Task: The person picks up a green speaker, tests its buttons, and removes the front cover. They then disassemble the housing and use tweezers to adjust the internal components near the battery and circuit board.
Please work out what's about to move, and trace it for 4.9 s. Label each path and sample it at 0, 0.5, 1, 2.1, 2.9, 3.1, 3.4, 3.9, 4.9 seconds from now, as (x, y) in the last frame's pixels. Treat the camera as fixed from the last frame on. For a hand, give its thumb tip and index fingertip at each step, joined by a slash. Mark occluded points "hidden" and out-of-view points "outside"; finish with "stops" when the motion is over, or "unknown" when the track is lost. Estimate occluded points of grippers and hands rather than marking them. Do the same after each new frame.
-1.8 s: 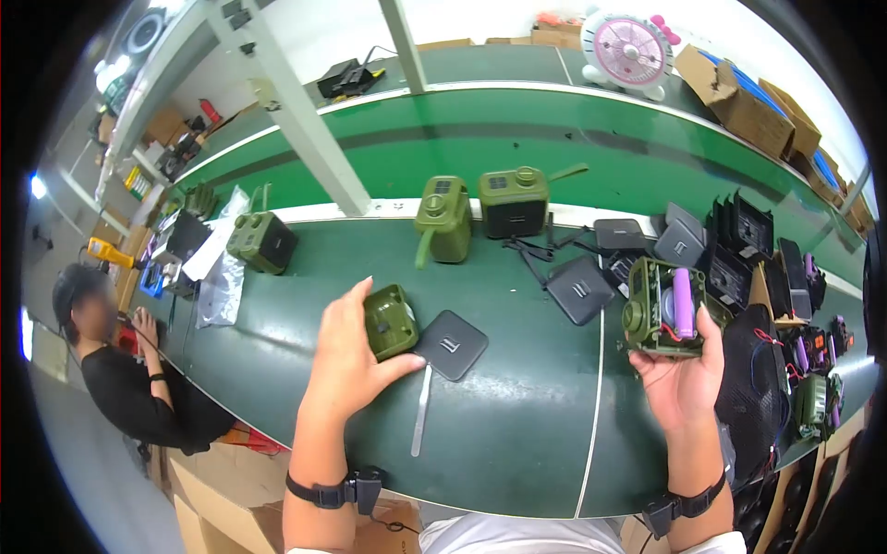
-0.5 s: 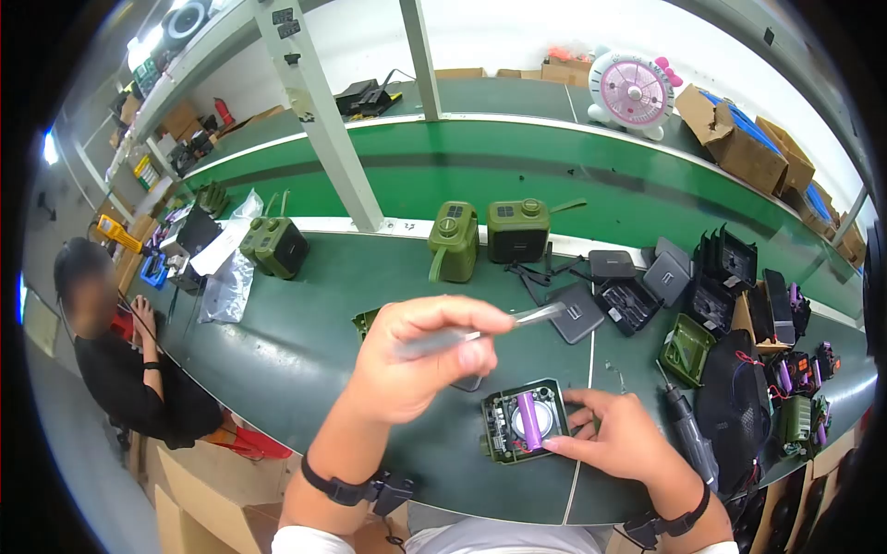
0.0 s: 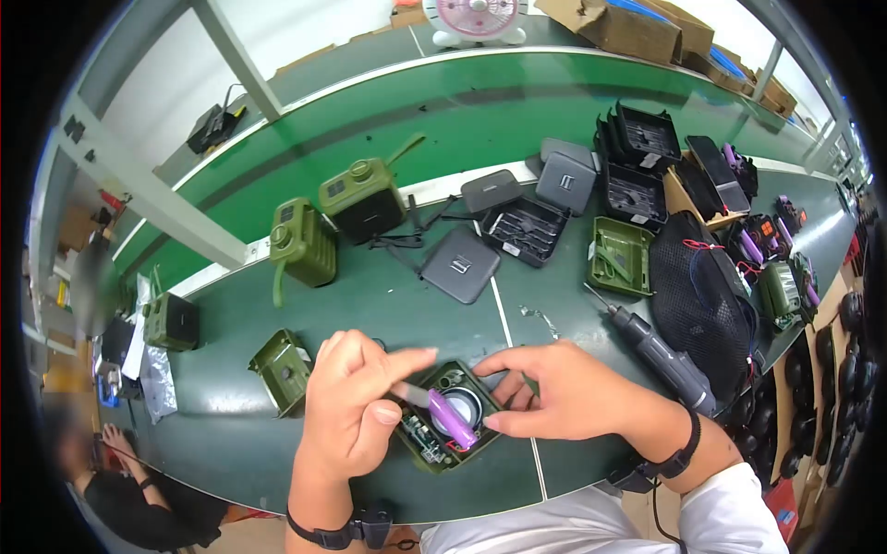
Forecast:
metal tweezers: (405, 392) (378, 370) (457, 511) (418, 468) (480, 469) (481, 468) (480, 466) (453, 498) (448, 508)
left hand: (407, 386)/(417, 359) (360, 341)/(378, 348) (456, 515)/(450, 521) (416, 468)/(426, 490) (475, 477)/(484, 493) (472, 473)/(487, 487) (478, 468)/(489, 490) (447, 502)/(447, 498) (470, 484)/(451, 485)
right hand: (494, 424)/(485, 377) (498, 447)/(458, 346) (497, 460)/(462, 369) (487, 469)/(479, 374) (503, 466)/(480, 373) (502, 462)/(483, 374) (491, 451)/(480, 378) (496, 430)/(485, 378) (501, 453)/(477, 371)

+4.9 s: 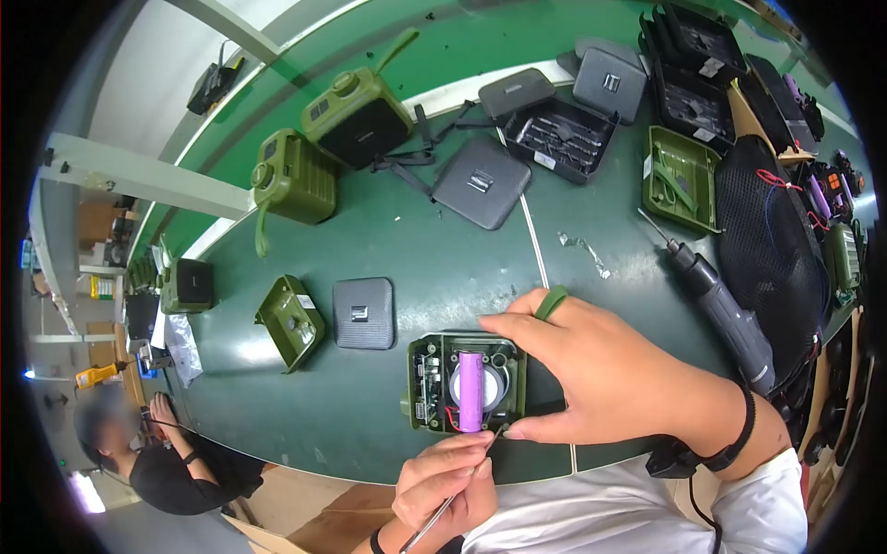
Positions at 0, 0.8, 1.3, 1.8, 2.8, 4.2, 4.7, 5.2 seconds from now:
metal tweezers: (452, 494) (456, 511) (441, 410) (436, 408) (361, 363) (367, 361) (388, 371) (379, 347)
left hand: (487, 459)/(459, 466) (500, 450)/(494, 444) (496, 376)/(481, 370) (488, 375)/(472, 369) (403, 350)/(388, 344) (407, 349)/(395, 343) (420, 357)/(413, 353) (413, 346)/(404, 337)

